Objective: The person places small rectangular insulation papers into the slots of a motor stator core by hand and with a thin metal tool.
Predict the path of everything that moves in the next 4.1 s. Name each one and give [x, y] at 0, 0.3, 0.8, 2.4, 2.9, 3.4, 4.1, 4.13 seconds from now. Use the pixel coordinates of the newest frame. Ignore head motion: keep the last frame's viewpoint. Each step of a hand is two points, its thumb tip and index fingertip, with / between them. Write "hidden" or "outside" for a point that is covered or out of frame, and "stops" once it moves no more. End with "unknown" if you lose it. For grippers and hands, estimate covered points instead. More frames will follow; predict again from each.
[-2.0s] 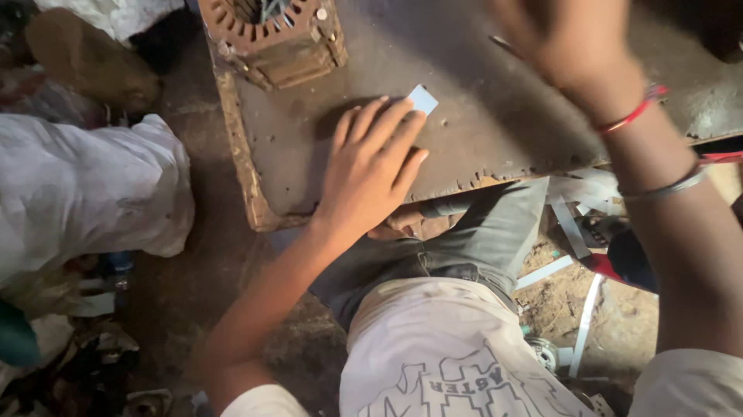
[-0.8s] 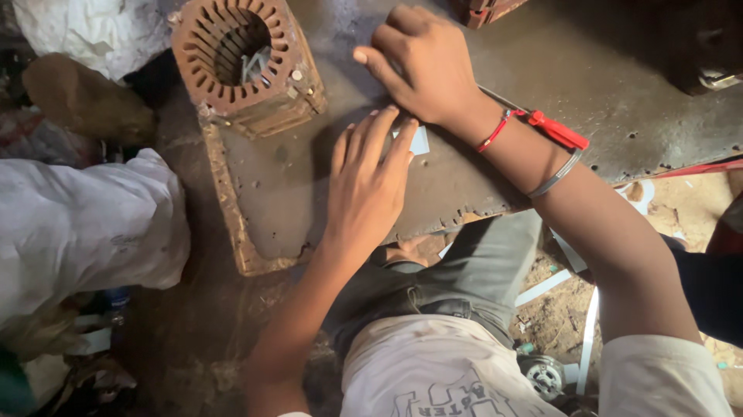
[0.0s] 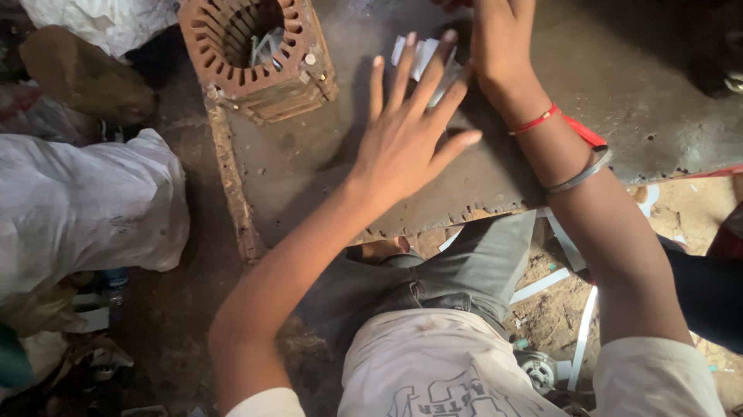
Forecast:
left hand: [472, 137]/[462, 76] [450, 98]/[449, 55] [452, 99]/[444, 48] [431, 76]/[437, 29] [452, 70]/[433, 0] [403, 133]/[397, 104] [406, 134]/[402, 99] [406, 133]/[404, 95]
right hand: outside outside/[455, 4] [537, 69]/[538, 63] unknown

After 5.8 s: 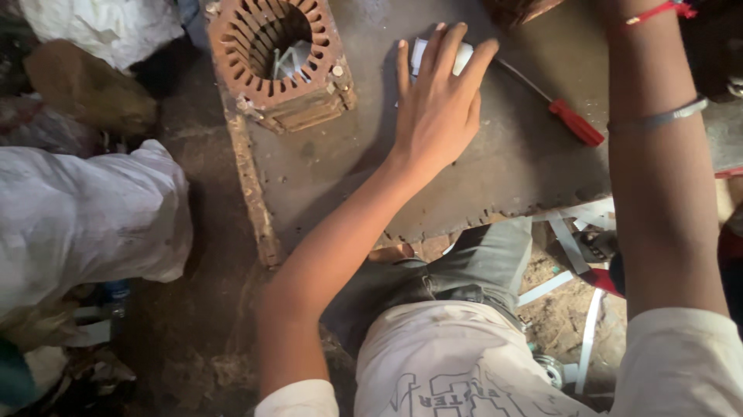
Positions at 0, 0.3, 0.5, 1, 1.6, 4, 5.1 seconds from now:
rusty slotted stator core section: [273, 41] [273, 41] [273, 41] [273, 41] [261, 35] [612, 40] [612, 40]
rusty slotted stator core section: hidden hidden hidden hidden hidden [336, 28] [289, 52]
pile of white insulation papers: [441, 58] [441, 58] [438, 58] [434, 56] [456, 55] [455, 59] [412, 63]
left hand: [472, 89]/[487, 44] [474, 83]/[484, 52] [470, 82]/[482, 46] [465, 92]/[472, 34] [490, 84]/[483, 44] [507, 95]/[473, 36] [483, 95]/[479, 44]

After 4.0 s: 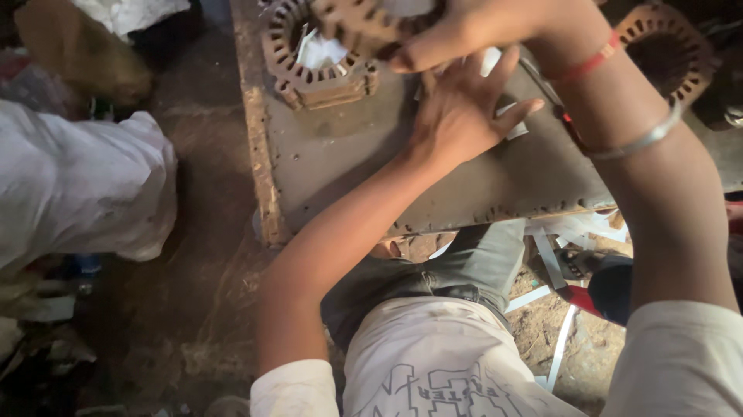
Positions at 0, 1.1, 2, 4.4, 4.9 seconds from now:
rusty slotted stator core section: [381, 14] [321, 34] [315, 30] stops
pile of white insulation papers: [490, 63] [443, 62] [474, 57] [468, 56] [467, 55]
left hand: [538, 105]/[511, 42] [512, 102]/[515, 51] [531, 93]/[519, 45] [523, 92]/[512, 46] [521, 93]/[511, 45]
right hand: [402, 63]/[427, 27] [352, 88]/[391, 56] [620, 129]/[642, 93] [590, 17]/[564, 17] [621, 12]/[617, 19]

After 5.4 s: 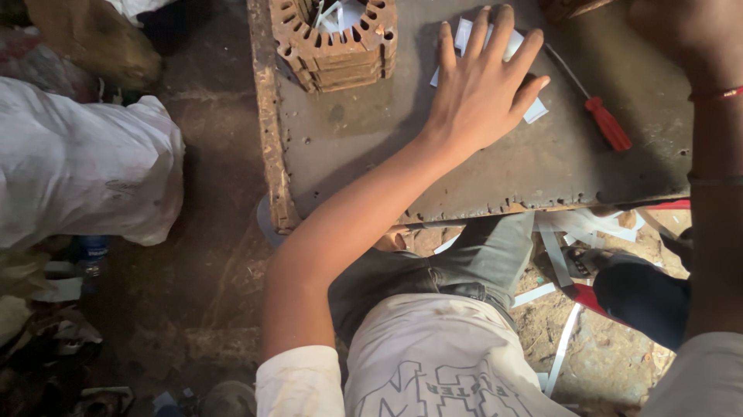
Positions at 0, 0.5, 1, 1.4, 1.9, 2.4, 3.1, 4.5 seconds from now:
red-handled screwdriver: [590, 101] [590, 101] [590, 101] [564, 113] [580, 80] [621, 62] [503, 171] [515, 266]
pile of white insulation papers: [488, 41] [488, 45] [486, 45] [516, 47] [488, 19] [494, 20] [486, 18] [486, 18]
small white insulation paper: hidden hidden hidden hidden hidden hidden [460, 171] [451, 188]
left hand: [540, 81]/[532, 32] [540, 84]/[533, 37] [535, 85]/[529, 38] [527, 91]/[519, 21] [507, 39]/outside [522, 46]/outside [468, 213]/[466, 176] [452, 221]/[452, 187]
right hand: [636, 6]/[626, 8] [644, 10]/[627, 6] [609, 14]/[600, 2] [581, 90]/[593, 85] [589, 98]/[591, 100] [626, 89]/[628, 92] [543, 206]/[508, 167] [532, 281]/[502, 252]

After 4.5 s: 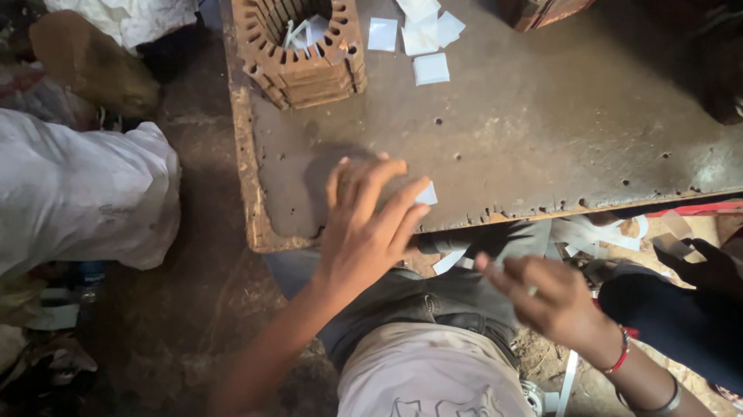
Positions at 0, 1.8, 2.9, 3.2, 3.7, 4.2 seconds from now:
red-handled screwdriver: [493, 269] [529, 170] [480, 182] [449, 201] [451, 201] [475, 251]
small white insulation paper: [424, 193] hidden [297, 26] [297, 26] hidden hidden
right hand: [513, 283]/[478, 255] [537, 183]/[527, 159] [508, 201]/[484, 177] [500, 236]/[454, 193] [495, 233]/[453, 194] [518, 267]/[475, 239]

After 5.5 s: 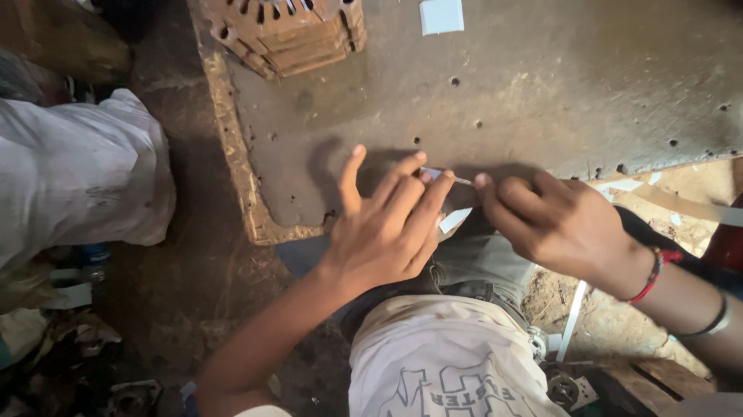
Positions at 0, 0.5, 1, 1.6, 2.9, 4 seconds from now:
red-handled screwdriver: [470, 183] [503, 179] [545, 140] [545, 148] [477, 168] [480, 247]
small white insulation paper: [433, 176] [419, 205] outside stops
small white insulation paper: [441, 16] [441, 16] [441, 16] [446, 152] [447, 164] [429, 170]
left hand: [435, 219]/[446, 175] [430, 221]/[440, 207] outside [455, 203]/[442, 162] [442, 201]/[456, 173] [421, 196]/[435, 182]
right hand: [521, 216]/[481, 180] [538, 194]/[499, 171] [557, 156]/[544, 134] [555, 160]/[543, 142] [532, 211]/[487, 164] [528, 255]/[485, 229]

